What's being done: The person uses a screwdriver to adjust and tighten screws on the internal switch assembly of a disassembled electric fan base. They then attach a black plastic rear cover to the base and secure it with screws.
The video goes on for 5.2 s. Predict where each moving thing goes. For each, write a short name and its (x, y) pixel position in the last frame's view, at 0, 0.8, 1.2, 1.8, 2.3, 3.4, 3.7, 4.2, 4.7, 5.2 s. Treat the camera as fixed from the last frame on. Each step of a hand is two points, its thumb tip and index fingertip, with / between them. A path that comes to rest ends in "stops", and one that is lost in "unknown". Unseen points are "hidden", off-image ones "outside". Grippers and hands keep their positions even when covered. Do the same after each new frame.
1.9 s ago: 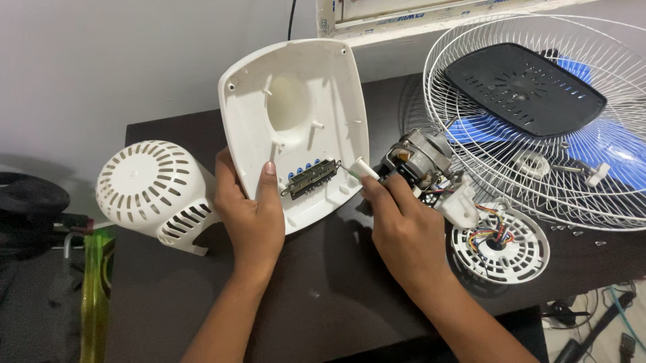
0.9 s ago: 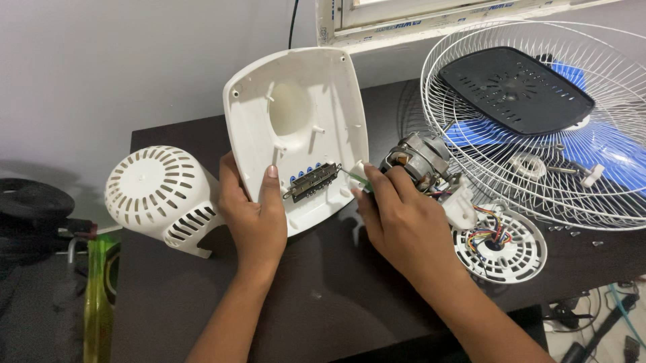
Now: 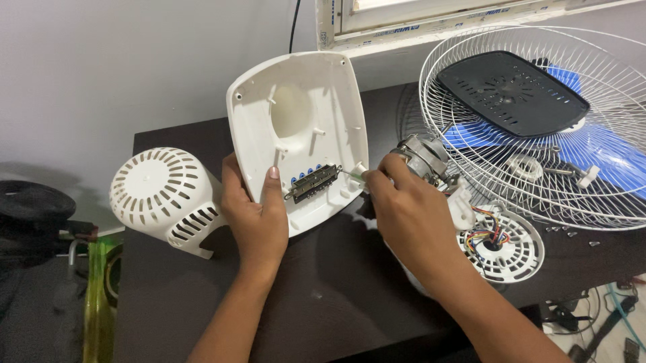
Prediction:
green-handled screwdriver: (364, 180) (365, 179) (364, 179) (362, 182) (362, 180) (341, 175) (341, 177) (343, 185) (355, 215) (395, 234)
small metal screw: (340, 168) (341, 170) (340, 171) (340, 173) (340, 173) hidden hidden hidden (334, 179) (362, 212)
right hand: (377, 188)/(370, 177) (363, 186)/(369, 176) (371, 186)/(372, 179) (361, 185)/(376, 189) (373, 185)/(371, 176) (344, 180)/(347, 166) (351, 176)/(345, 168) (349, 185)/(351, 176) (342, 195)/(336, 180) (367, 220)/(367, 209)

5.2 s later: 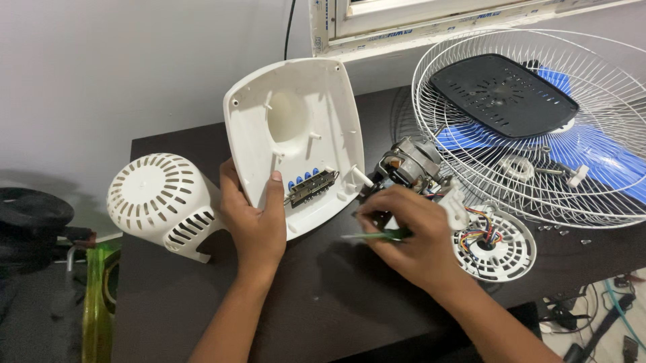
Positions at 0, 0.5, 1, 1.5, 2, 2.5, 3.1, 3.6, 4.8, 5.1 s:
green-handled screwdriver: (390, 235) (644, 271) (625, 249) (621, 249) (645, 260) (528, 236) (438, 212) (364, 193) (338, 232) (333, 239)
switch assembly with blue buttons: (311, 187) (311, 187) (311, 187) (311, 187) (311, 187) (311, 187) (303, 187) (340, 169) (309, 193) (310, 201)
small metal screw: (354, 214) (612, 237) (600, 235) (596, 236) (601, 244) stops
left hand: (277, 175)/(257, 158) (274, 175)/(253, 159) (274, 177)/(252, 161) (273, 178)/(250, 160) (271, 177)/(249, 162) (274, 175)/(251, 158) (250, 180)/(264, 158) (244, 178)/(258, 154) (256, 194)/(259, 162) (275, 234)/(263, 199)
right hand: (361, 221)/(362, 210) (612, 249)/(620, 245) (600, 244)/(607, 239) (596, 244)/(610, 238) (607, 260)/(620, 254) (525, 258)/(516, 242) (319, 200)/(306, 173) (345, 186)/(347, 151) (331, 207)/(309, 177) (343, 230)/(317, 196)

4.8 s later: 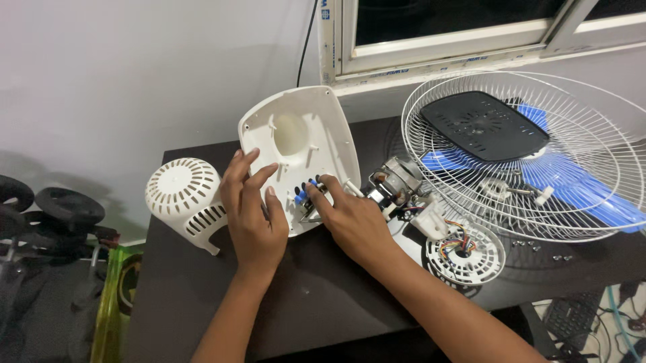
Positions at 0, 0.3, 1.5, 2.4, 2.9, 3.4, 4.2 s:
green-handled screwdriver: (336, 231) (331, 238) (381, 235) hidden hidden (324, 209) (322, 210)
switch assembly with blue buttons: (313, 199) (314, 206) (321, 212) (312, 199) (313, 195) stops
left hand: (269, 193)/(273, 166) (282, 227)/(274, 196) (258, 240)/(254, 187) (261, 177)/(281, 167) (259, 176)/(283, 171) (258, 179)/(284, 173) (258, 182)/(286, 178)
right hand: (331, 211)/(314, 184) (341, 231)/(320, 200) (367, 204)/(345, 189) (324, 212)/(314, 196) (330, 205)/(310, 189) (335, 199)/(308, 177) (321, 194)/(313, 182)

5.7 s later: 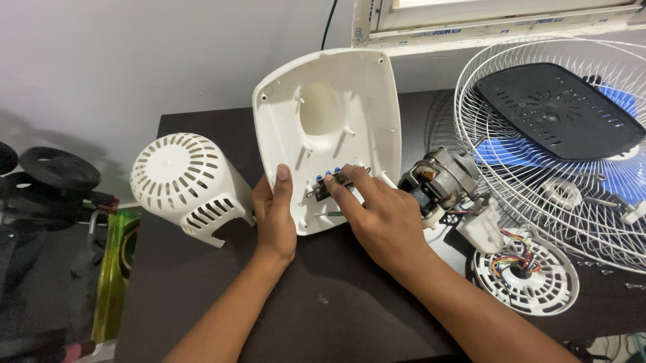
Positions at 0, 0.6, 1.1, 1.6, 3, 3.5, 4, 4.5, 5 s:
white plastic fan base: (327, 140) (331, 138) (331, 132) (334, 133) (346, 136) (327, 139) (325, 139) (337, 139) (345, 137)
green-handled screwdriver: (341, 214) (363, 217) (397, 184) (348, 218) (350, 212) hidden hidden hidden (378, 216)
small metal screw: (642, 287) (642, 287) (642, 287) (642, 287) (642, 287) (643, 282) (644, 277) outside (329, 201)
left hand: (280, 171)/(304, 169) (318, 190)/(310, 174) (311, 182)/(297, 163) (294, 176)/(293, 159) (315, 185)/(307, 163) (306, 188)/(296, 172) (307, 190)/(296, 169) (311, 189)/(301, 170) (312, 183)/(305, 162)
right hand: (348, 197)/(331, 177) (352, 198)/(349, 170) (385, 180)/(389, 159) (341, 204)/(333, 175) (341, 195)/(333, 171) outside outside outside (334, 213)/(327, 198)

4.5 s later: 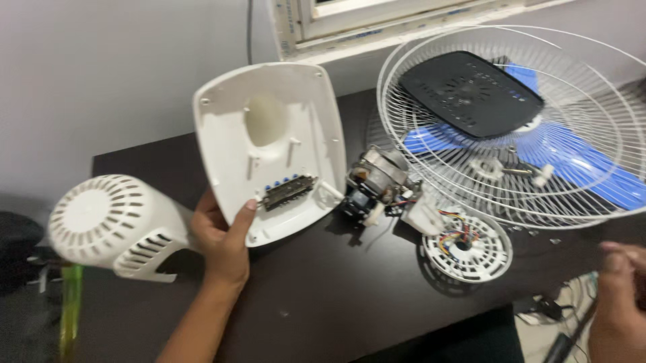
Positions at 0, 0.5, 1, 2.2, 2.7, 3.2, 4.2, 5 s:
green-handled screwdriver: hidden (313, 220) (303, 222) (291, 217) (289, 229) (283, 226) (308, 229) (278, 217)
small metal screw: (604, 245) (263, 214) (255, 201) stops
right hand: (582, 252)/(585, 247) (271, 225)/(262, 211) (274, 212)/(259, 199) (256, 209)/(254, 198) (267, 213)/(256, 201) (258, 214)/(260, 202) (302, 236)/(292, 219) (297, 233)/(281, 215)

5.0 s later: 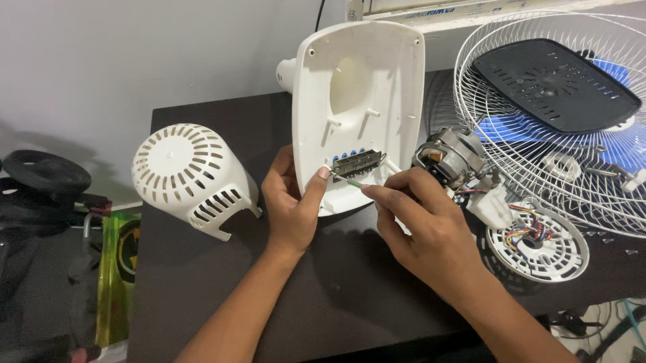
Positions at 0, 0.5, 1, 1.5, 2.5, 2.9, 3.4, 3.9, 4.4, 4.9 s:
green-handled screwdriver: (363, 188) (359, 186) (367, 190) (371, 190) (368, 193) (370, 192) (370, 195) (371, 198) (379, 201) (379, 196)
right hand: (381, 207)/(369, 186) (380, 209)/(367, 178) (363, 203)/(385, 200) (372, 203)/(384, 187) (367, 207)/(380, 193) (368, 207)/(380, 187) (358, 200)/(388, 209) (363, 202)/(397, 221) (376, 212)/(383, 198) (380, 207)/(388, 190)

